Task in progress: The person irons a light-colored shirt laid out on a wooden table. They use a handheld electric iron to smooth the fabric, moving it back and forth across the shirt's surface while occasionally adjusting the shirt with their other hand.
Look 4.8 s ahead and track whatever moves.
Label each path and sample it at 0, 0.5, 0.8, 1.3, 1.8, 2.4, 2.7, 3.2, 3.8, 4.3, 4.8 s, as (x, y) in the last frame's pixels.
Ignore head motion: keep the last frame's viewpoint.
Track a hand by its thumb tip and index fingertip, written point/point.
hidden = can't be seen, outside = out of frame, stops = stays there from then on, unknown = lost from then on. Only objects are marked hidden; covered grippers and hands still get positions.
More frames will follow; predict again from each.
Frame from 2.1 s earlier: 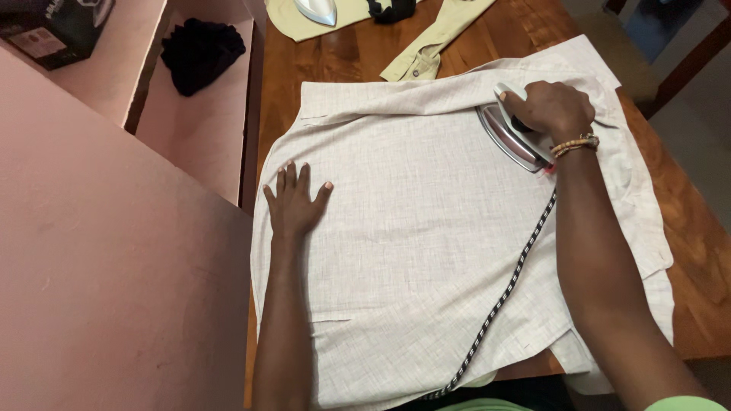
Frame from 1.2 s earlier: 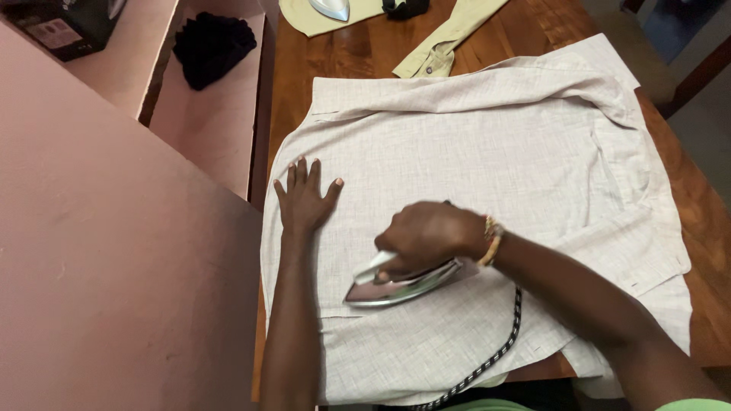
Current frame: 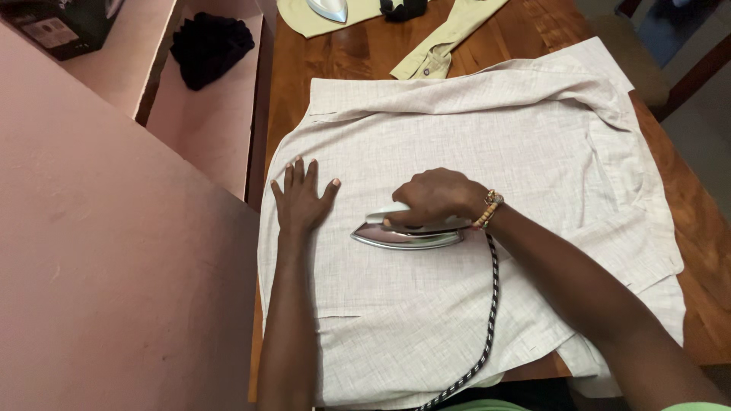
chrome electric iron with striped cord: (409, 229) (414, 199) (423, 191) (446, 164) (473, 153) (516, 137) (529, 136) (427, 203) (381, 287) (367, 262) (389, 233)
right hand: (387, 224)/(416, 218) (390, 187)/(417, 185) (401, 176)/(426, 178) (425, 145)/(452, 147) (456, 135)/(476, 140) (501, 107)/(530, 122) (511, 107)/(543, 115) (420, 194)/(432, 189) (369, 287)/(379, 268) (348, 260)/(365, 244) (369, 225)/(391, 218)

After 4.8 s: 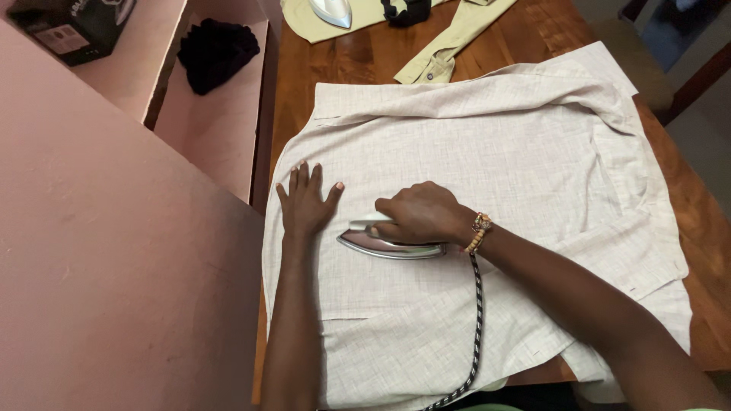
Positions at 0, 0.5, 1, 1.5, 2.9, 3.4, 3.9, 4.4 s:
chrome electric iron with striped cord: (394, 239) (395, 218) (411, 215) (430, 193) (489, 154) (513, 150) (538, 138) (500, 155)
right hand: (374, 231)/(396, 224) (377, 208)/(400, 200) (397, 202)/(417, 195) (414, 177)/(437, 173) (474, 130)/(498, 129) (501, 125)/(526, 128) (527, 109)/(555, 118) (478, 138)/(507, 140)

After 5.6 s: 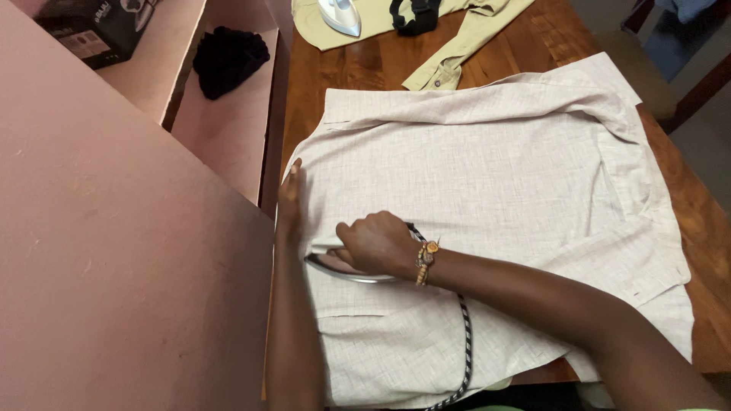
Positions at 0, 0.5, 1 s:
chrome electric iron with striped cord: (359, 259) (377, 217) (405, 202)
left hand: (293, 167)/(299, 159) (310, 171)/(307, 162) (334, 186)/(318, 168)
right hand: (329, 258)/(360, 246) (353, 204)/(376, 197) (384, 185)/(411, 182)

